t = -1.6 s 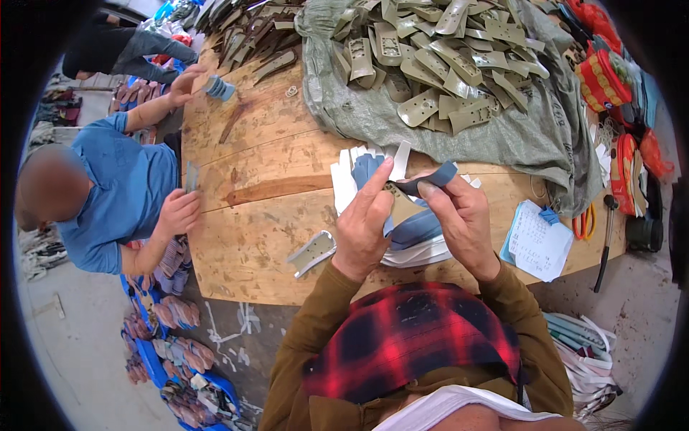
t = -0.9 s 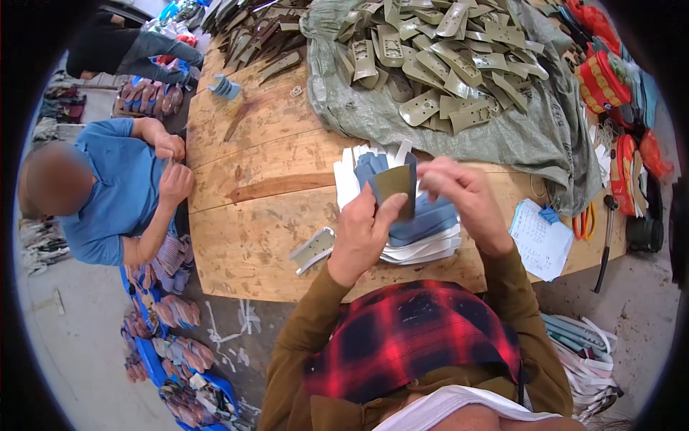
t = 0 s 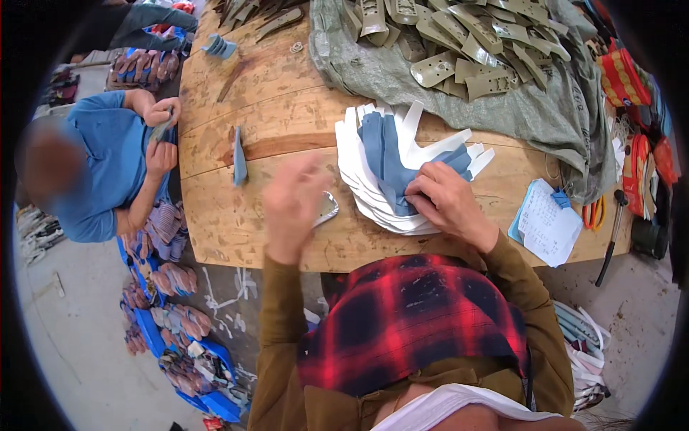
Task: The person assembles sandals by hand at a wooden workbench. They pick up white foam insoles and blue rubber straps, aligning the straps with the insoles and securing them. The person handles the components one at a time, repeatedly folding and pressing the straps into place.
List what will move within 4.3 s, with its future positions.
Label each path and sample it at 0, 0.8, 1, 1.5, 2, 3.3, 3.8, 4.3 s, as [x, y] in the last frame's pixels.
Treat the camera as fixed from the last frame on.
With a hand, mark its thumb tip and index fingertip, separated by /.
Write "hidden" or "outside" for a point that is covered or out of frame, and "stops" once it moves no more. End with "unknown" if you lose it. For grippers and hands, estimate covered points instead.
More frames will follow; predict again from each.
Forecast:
olive plastic shank insert: [491, 84] [491, 84] [491, 84] [491, 84] [491, 84] [491, 73] [522, 86] [510, 86]
blue strap: [401, 185] [393, 182] [400, 190] [395, 172] [497, 50] [414, 153] stops
blue strap: hidden [378, 188] [370, 200] [361, 175] [369, 154] [360, 171] stops
left hand: [327, 176]/[320, 156] [382, 195]/[368, 193] [357, 197]/[352, 201] [405, 213]/[401, 194] [404, 193]/[392, 164] [409, 151]/[425, 130] [417, 150]/[431, 130] [404, 138]/[432, 126]
right hand: [414, 200]/[416, 192] [414, 187]/[418, 183] [418, 183]/[421, 181] [413, 180]/[415, 178] [497, 28]/[488, 30] [506, 101]/[511, 83] [541, 101]/[523, 97] [522, 105]/[520, 89]

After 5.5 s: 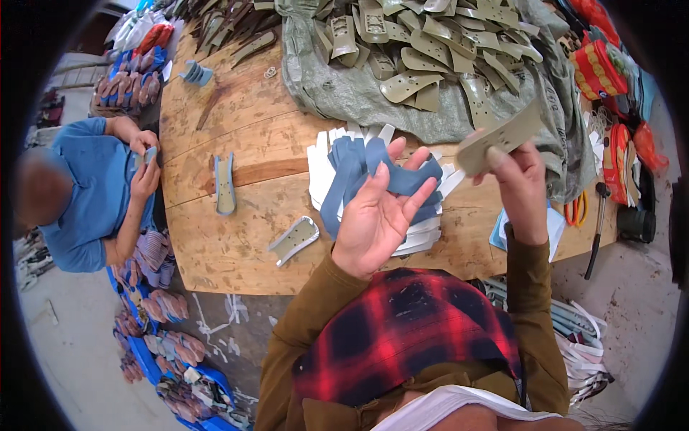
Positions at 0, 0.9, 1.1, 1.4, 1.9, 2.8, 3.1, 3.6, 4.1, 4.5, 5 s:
olive plastic shank insert: [498, 139] [437, 167] [440, 178] [422, 217] [418, 207] [423, 194] [420, 187] [387, 212] [387, 219] [396, 211] [392, 197]
blue strap: [403, 179] [391, 176] [393, 171] [381, 173] [394, 189] [401, 176] [399, 176] [404, 176] [414, 173] [418, 170] [421, 181]
left hand: [378, 161]/[400, 142] [382, 165]/[407, 145] [376, 158]/[410, 142] [376, 172]/[375, 192] [396, 202]/[403, 179] [411, 189]/[413, 179] [409, 164]/[410, 137] [396, 214]/[391, 192] [393, 220]/[383, 207] [394, 209]/[391, 201] [382, 198]/[386, 190]
right hand: [491, 152]/[486, 137] [427, 183]/[427, 154] [431, 192]/[433, 165] [436, 216]/[431, 197] [435, 212]/[432, 190] [422, 219]/[418, 192] [425, 206]/[425, 186] [429, 190]/[408, 193] [420, 181]/[406, 174] [415, 184]/[405, 177] [421, 182]/[409, 174]

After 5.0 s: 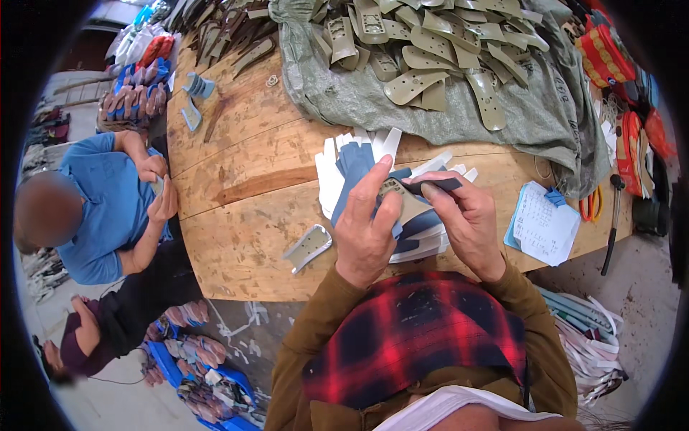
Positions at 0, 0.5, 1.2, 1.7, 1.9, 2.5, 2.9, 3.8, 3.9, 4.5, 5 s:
olive plastic shank insert: [403, 203] [416, 199] [379, 207] [245, 195] [241, 208] stops
blue strap: [431, 185] [420, 187] [367, 201] [251, 188] [242, 235] stops
olive plastic shank insert: [487, 100] [487, 100] [487, 100] [487, 100] [487, 100] [487, 99] [508, 109] [490, 135] [492, 133] [461, 159] [432, 171]
blue strap: [344, 199] [344, 199] [344, 199] [343, 233] [370, 204] [347, 155] [365, 172] [396, 166] [395, 162] [393, 183] [385, 186]
left hand: [392, 205]/[395, 197] [394, 198]/[396, 192] [391, 224]/[389, 205] [242, 187]/[239, 187] [361, 222]/[384, 237] [358, 147]/[383, 132] [362, 162]/[382, 143] [376, 151]/[393, 134] [365, 148]/[384, 132] [372, 160]/[404, 138] [372, 164]/[403, 141]
right hand: [430, 189]/[417, 180] [454, 191]/[430, 181] [449, 152]/[437, 145] [390, 222]/[384, 208] [402, 206]/[407, 199] [498, 102]/[501, 92] [502, 114]/[512, 118] [484, 146]/[490, 120] [485, 143]/[491, 116] [451, 177]/[456, 144] [428, 187]/[428, 155]

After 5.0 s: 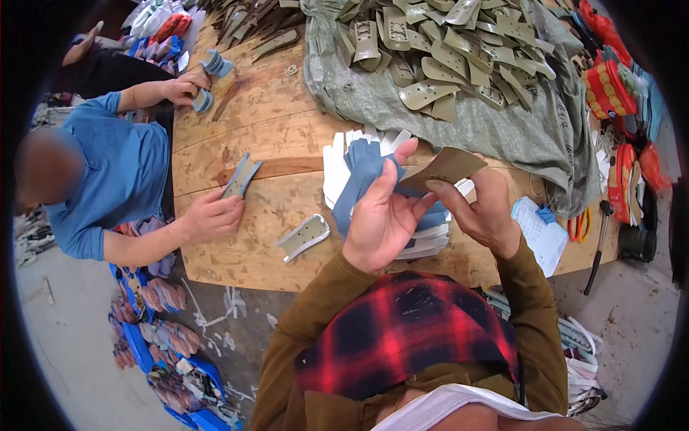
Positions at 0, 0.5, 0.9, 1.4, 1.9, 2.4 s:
olive plastic shank insert: [441, 170] [441, 171] [437, 196] [438, 211] [433, 200] [432, 192]
blue strap: [396, 179] [398, 178] [404, 173] [403, 180] [402, 190] [420, 201]
left hand: [384, 159]/[414, 142] [389, 160]/[416, 142] [379, 159]/[418, 141] [394, 169]/[405, 176] [402, 194]/[400, 187] [402, 199]/[407, 180]
right hand: [433, 186]/[438, 156] [432, 188]/[438, 159] [434, 209]/[444, 186] [442, 216]/[441, 200] [436, 212]/[435, 194] [433, 209]/[435, 189]

